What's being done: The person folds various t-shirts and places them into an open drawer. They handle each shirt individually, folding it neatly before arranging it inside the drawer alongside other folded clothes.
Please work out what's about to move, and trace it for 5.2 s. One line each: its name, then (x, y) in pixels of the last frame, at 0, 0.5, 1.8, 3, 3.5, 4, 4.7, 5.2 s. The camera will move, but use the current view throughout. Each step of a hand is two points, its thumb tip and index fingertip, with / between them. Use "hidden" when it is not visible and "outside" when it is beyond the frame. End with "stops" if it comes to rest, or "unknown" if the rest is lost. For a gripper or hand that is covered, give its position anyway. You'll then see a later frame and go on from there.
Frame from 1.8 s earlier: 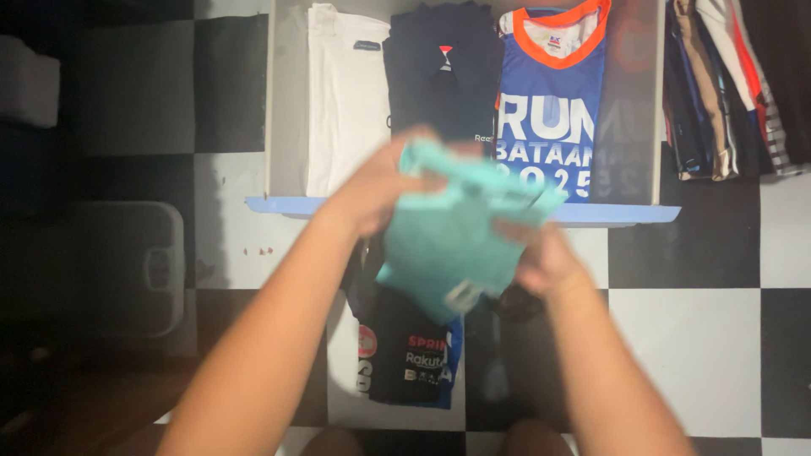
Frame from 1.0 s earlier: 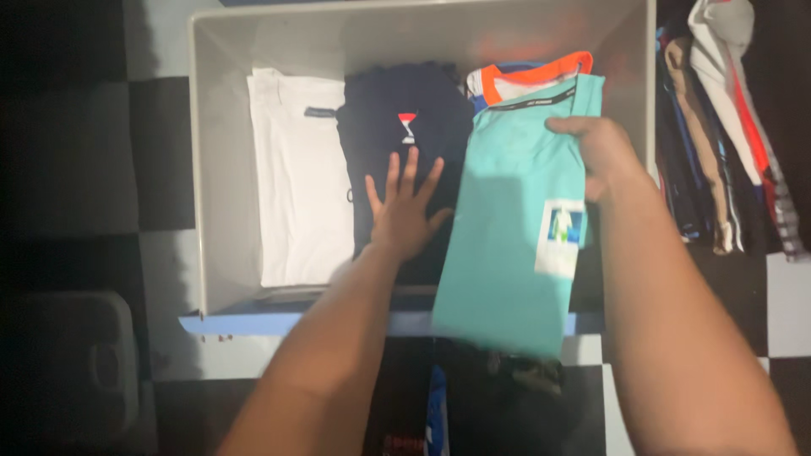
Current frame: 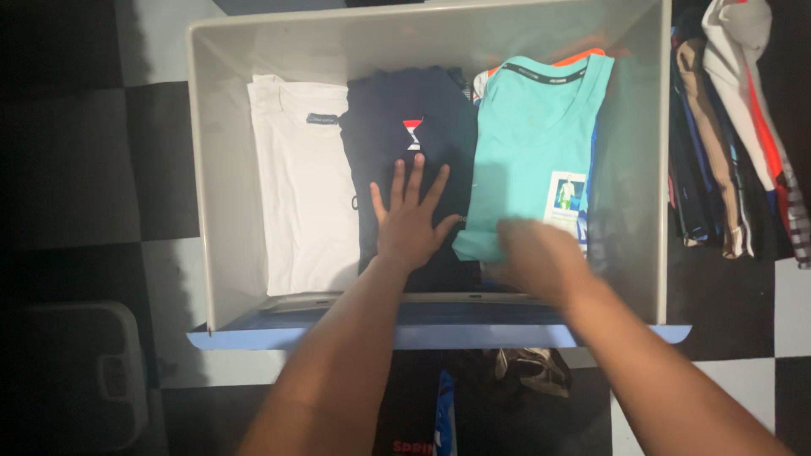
teal t-shirt: (532, 165) (534, 174) (526, 192) (540, 198) stops
black t-shirt with sponsor logos: (412, 408) (412, 408) (412, 408) (412, 408) (399, 382) (397, 379) (421, 434) (452, 433)
left hand: (457, 221)/(445, 169) (455, 224)/(443, 170) (455, 222)/(444, 169) (433, 345)/(424, 334) (385, 424)/(350, 418) (378, 454)/(361, 441) outside outside
right hand: (493, 271)/(510, 248) (567, 284)/(538, 269) (493, 130)/(521, 82) (454, 293)/(479, 291) (417, 391)/(441, 378) (421, 405)/(443, 404) (507, 399)/(424, 369) (507, 428)/(458, 373)

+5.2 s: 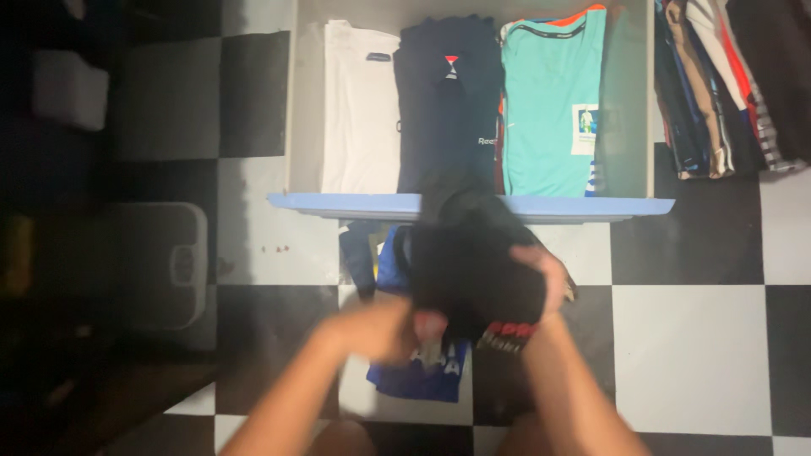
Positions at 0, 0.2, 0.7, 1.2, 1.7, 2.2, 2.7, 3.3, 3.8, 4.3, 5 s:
black t-shirt with sponsor logos: (475, 272) (542, 177) (562, 131) (550, 119) (550, 98) (549, 115) (547, 116) (544, 114) (543, 119) (549, 108) (551, 111)
left hand: (423, 344)/(420, 336) (431, 181)/(427, 176) (445, 182)/(420, 154) (435, 186)/(416, 153) (439, 192)/(419, 149) (435, 192)/(416, 151) stops
right hand: (521, 250)/(483, 222) (593, 161)/(563, 149) (608, 84)/(584, 76) (579, 76)/(580, 64) (545, 116)/(563, 98) (549, 202)/(539, 192) (513, 62)/(533, 23) (524, 40)/(542, 22) (504, 59)/(533, 27) (509, 63)/(527, 32) (477, 87)/(516, 43)

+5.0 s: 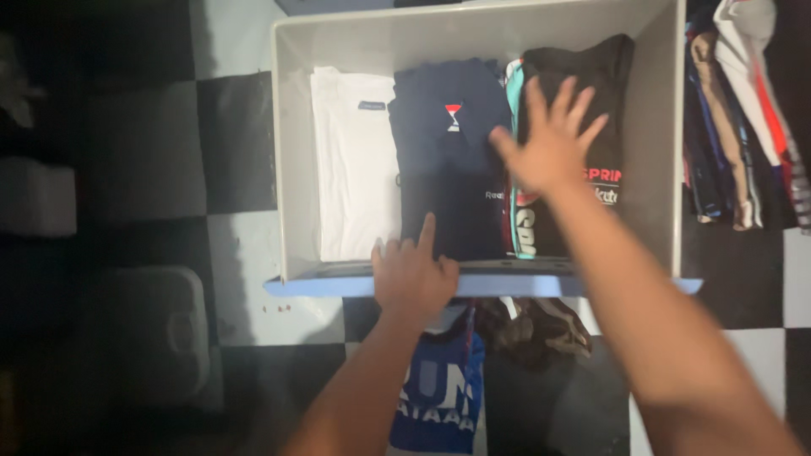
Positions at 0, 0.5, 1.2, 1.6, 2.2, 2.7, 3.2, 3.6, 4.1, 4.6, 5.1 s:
blue Run Bataan shirt: (440, 380) (441, 385) (438, 378) (433, 387) (433, 388) (435, 389) (439, 375) (441, 385) (421, 428) (563, 309) (583, 209)
left hand: (444, 260)/(427, 212) (454, 251)/(436, 219) (448, 253)/(432, 219) (447, 252)/(433, 220) (445, 250)/(433, 220) (446, 250)/(434, 220) (448, 250)/(435, 222) stops
right hand: (492, 135)/(536, 80) (469, 318)/(487, 312) (459, 310)/(472, 307) (444, 328)/(446, 320) (449, 339)/(453, 333) (419, 366)/(419, 360) (472, 298)/(472, 283) (445, 357)/(444, 334) outside/(419, 434) (630, 342)/(621, 294) (638, 132)/(614, 116)

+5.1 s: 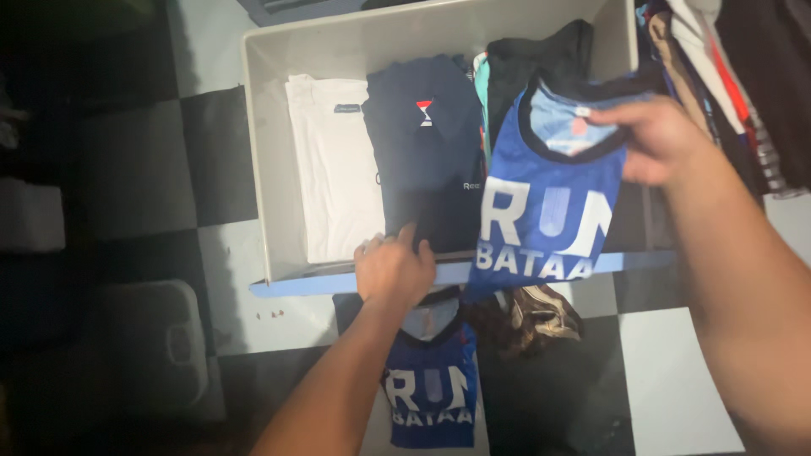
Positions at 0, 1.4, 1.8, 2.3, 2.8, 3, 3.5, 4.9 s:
blue Run Bataan shirt: (551, 196) (543, 147) (542, 150) stops
left hand: (424, 244)/(410, 224) (422, 244)/(410, 232) (421, 246)/(409, 233) (421, 249)/(410, 237) (423, 249)/(411, 237) (422, 246)/(409, 236) (422, 249)/(410, 239) (422, 251)/(412, 245)
right hand: (595, 118)/(573, 104) (529, 241)/(539, 214) (530, 227)/(549, 215) (491, 118)/(506, 65) (467, 142)/(487, 88) (485, 261)/(488, 265) (429, 326)/(448, 319) (437, 392)/(417, 366)

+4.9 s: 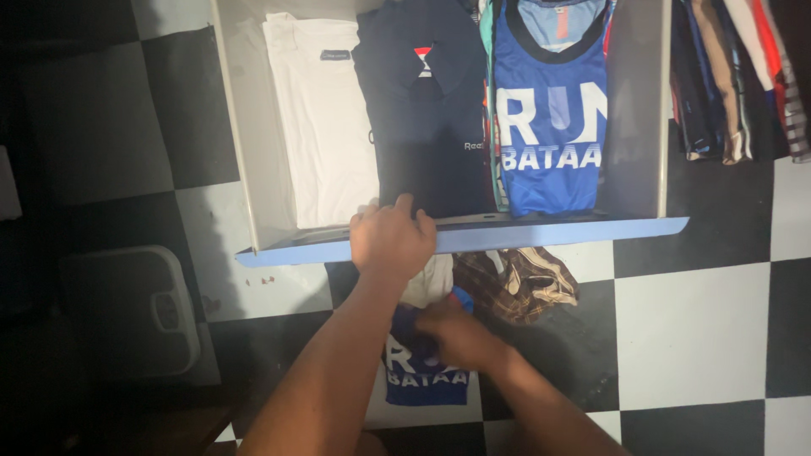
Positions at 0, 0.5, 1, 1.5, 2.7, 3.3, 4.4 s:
blue Run Bataan shirt: (427, 352) (428, 355) (428, 358) (425, 361) (549, 147) (548, 67) (553, 90)
right hand: (435, 352)/(415, 328) (434, 346)/(417, 304) (448, 346)/(430, 328) (432, 354)/(415, 324) (564, 80)/(553, 63) (568, 15)/outside (531, 178)/(540, 177)

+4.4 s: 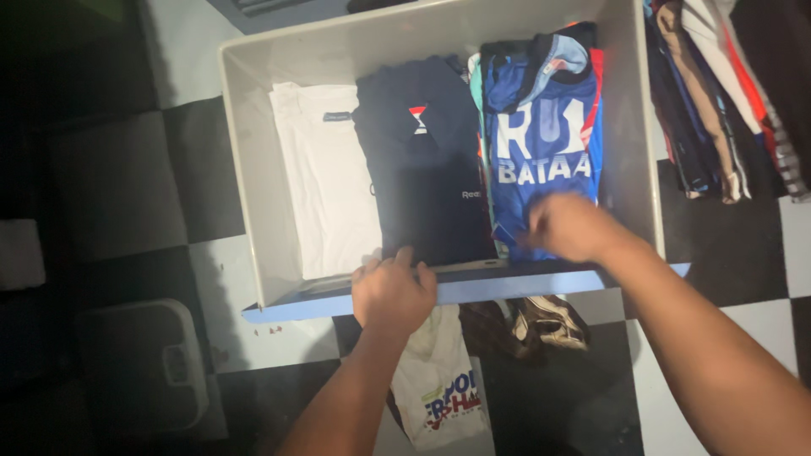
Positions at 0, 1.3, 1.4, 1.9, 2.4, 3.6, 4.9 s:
white Freedom March t-shirt: (437, 377) (437, 377) (437, 377) (437, 377) (437, 377) (420, 422) outside
left hand: (421, 266)/(409, 257) (423, 261)/(412, 256) (423, 261)/(411, 260) (422, 264)/(410, 263) (423, 260)/(413, 259) (411, 365)/(398, 349) (382, 393)/(423, 374)
right hand: (529, 231)/(539, 230) (500, 219)/(507, 132) (507, 242)/(514, 147) (499, 122)/(535, 52) (484, 109)/(523, 37) (449, 368)/(468, 348) outside

